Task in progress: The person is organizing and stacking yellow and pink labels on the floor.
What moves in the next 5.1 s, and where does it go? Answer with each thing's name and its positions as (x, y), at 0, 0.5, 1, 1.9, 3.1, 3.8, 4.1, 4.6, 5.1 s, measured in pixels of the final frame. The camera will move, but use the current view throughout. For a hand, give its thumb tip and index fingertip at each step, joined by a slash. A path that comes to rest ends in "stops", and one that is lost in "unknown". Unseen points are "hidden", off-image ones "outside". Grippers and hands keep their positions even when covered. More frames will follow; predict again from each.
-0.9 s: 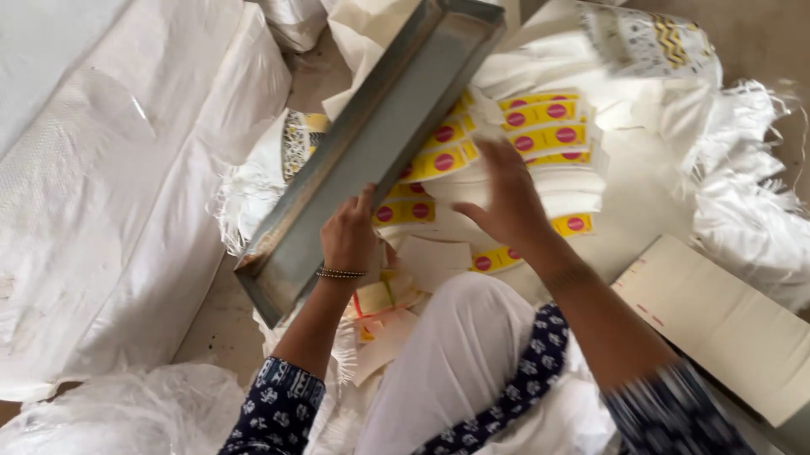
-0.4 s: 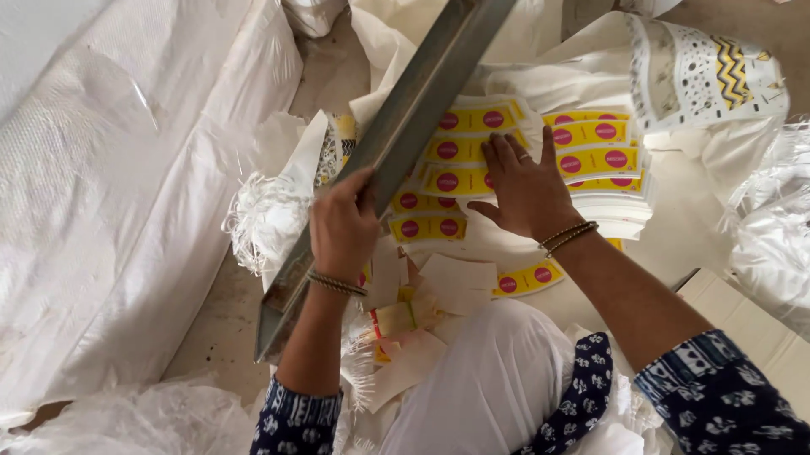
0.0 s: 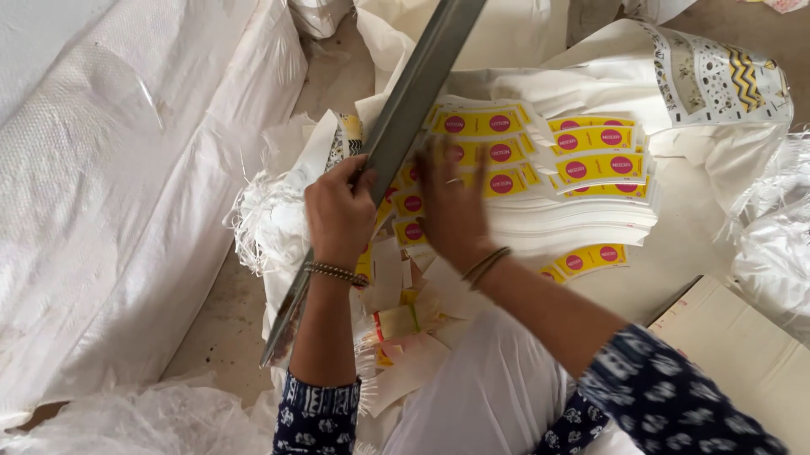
long grey metal tray: (386, 152) (385, 150) (414, 155) (461, 138) (440, 143) (488, 157) (501, 133) (539, 153) (525, 189)
stack of yellow and pink labels: (483, 152) (483, 152) (530, 136) (558, 136) (531, 132) (708, 307) (676, 369) (675, 394) outside
left hand: (370, 171)/(367, 157) (370, 167)/(365, 155) (423, 180)/(423, 164) (563, 213)/(576, 140) (485, 149)/(476, 137) (515, 183)/(515, 170) (510, 165)/(518, 151) (566, 213)/(571, 178) (498, 454)/(499, 405)
right hand: (419, 213)/(425, 148) (428, 185)/(432, 175) (473, 193)/(461, 178) (601, 142)/(589, 169) (546, 134)/(559, 138) (734, 327)/(749, 297) (706, 395)/(707, 360) (708, 419)/(713, 383) outside/(578, 427)

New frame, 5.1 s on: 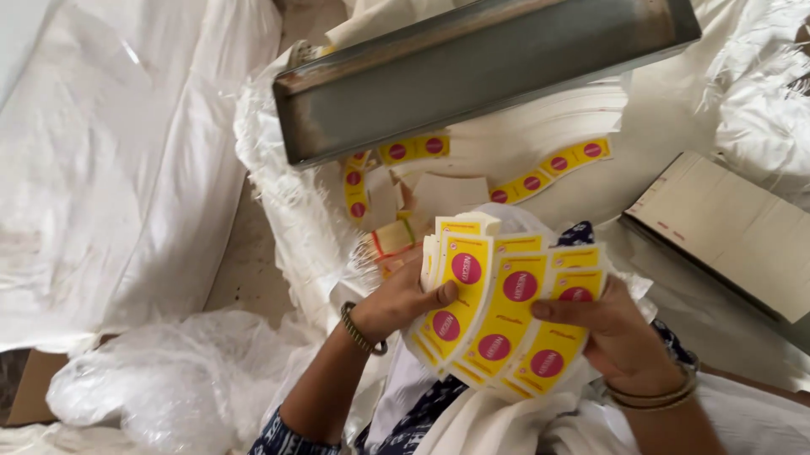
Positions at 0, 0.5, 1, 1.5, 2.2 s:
stack of yellow and pink labels: (510, 307) (497, 305) (498, 307) (520, 283) (520, 291)
left hand: (463, 292)/(471, 268) (461, 275)/(452, 263) (471, 325)/(457, 284) (487, 313)/(474, 255) (489, 280)/(488, 251)
right hand: (541, 309)/(537, 270) (531, 294)/(535, 276) (513, 326)/(565, 279) (522, 317)/(536, 279) (528, 309)/(537, 272)

